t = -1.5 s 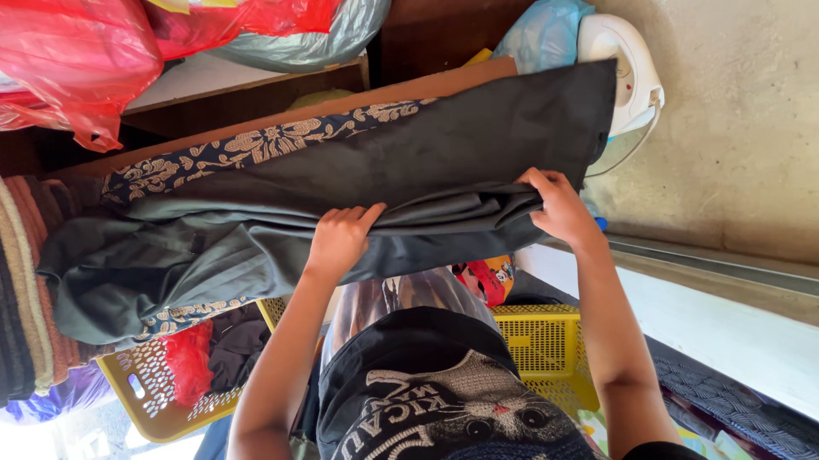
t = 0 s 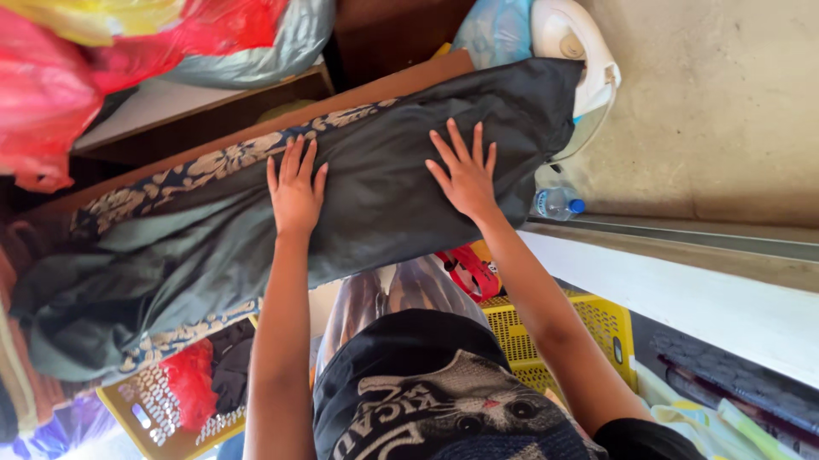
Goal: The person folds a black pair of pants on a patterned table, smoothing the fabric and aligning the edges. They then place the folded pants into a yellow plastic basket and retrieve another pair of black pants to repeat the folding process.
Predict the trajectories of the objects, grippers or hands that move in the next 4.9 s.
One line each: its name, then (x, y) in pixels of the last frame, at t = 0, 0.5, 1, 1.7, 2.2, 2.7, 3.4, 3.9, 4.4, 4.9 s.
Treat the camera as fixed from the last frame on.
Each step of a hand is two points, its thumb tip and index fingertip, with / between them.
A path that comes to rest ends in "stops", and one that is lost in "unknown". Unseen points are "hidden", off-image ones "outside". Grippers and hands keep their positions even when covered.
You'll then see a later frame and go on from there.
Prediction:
black garment with white and gold logo: (352, 198) (323, 226) (302, 230) (287, 235) (284, 230) (273, 220) (385, 203) (415, 177) (428, 175) (420, 178)
left hand: (324, 167)/(311, 142) (247, 238)/(228, 220) (143, 317)/(90, 349) (158, 308)/(68, 331) (64, 339)/(21, 305) (9, 368)/outside (432, 227)/(421, 148) (481, 247)/(480, 172) (364, 260)/(363, 203) (464, 196)/(467, 134)
right hand: (430, 165)/(435, 132) (370, 213)/(368, 174) (223, 307)/(205, 256) (220, 296)/(205, 250) (207, 300)/(200, 253) (251, 278)/(248, 237) (497, 178)/(451, 152) (495, 171)/(495, 155) (520, 134)/(523, 112) (512, 161)/(509, 142)

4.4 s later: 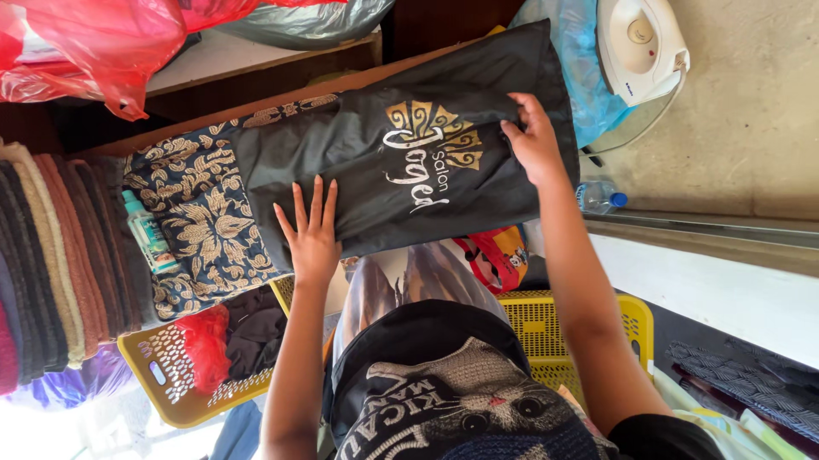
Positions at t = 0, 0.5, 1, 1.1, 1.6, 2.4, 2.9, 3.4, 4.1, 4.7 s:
black garment with white and gold logo: (403, 156) (388, 156) (399, 151) (404, 146) (431, 138) (432, 140) (411, 140) (416, 143) (426, 140) (418, 154)
left hand: (334, 239)/(332, 179) (433, 179)/(435, 113) (430, 165)/(420, 92) (445, 153)/(432, 87) (508, 166)/(516, 101) (391, 178)/(388, 148) (344, 190)/(321, 160) (341, 134)/(317, 123) (327, 164)/(299, 137) (293, 202)/(270, 198)
right hand: (500, 121)/(505, 99) (486, 147)/(486, 128) (509, 120)/(522, 119) (511, 106)/(523, 105) (519, 77)/(530, 75) (471, 160)/(482, 126) (457, 165)/(471, 136) (421, 122)/(420, 103) (443, 150)/(454, 109) (449, 161)/(470, 114)

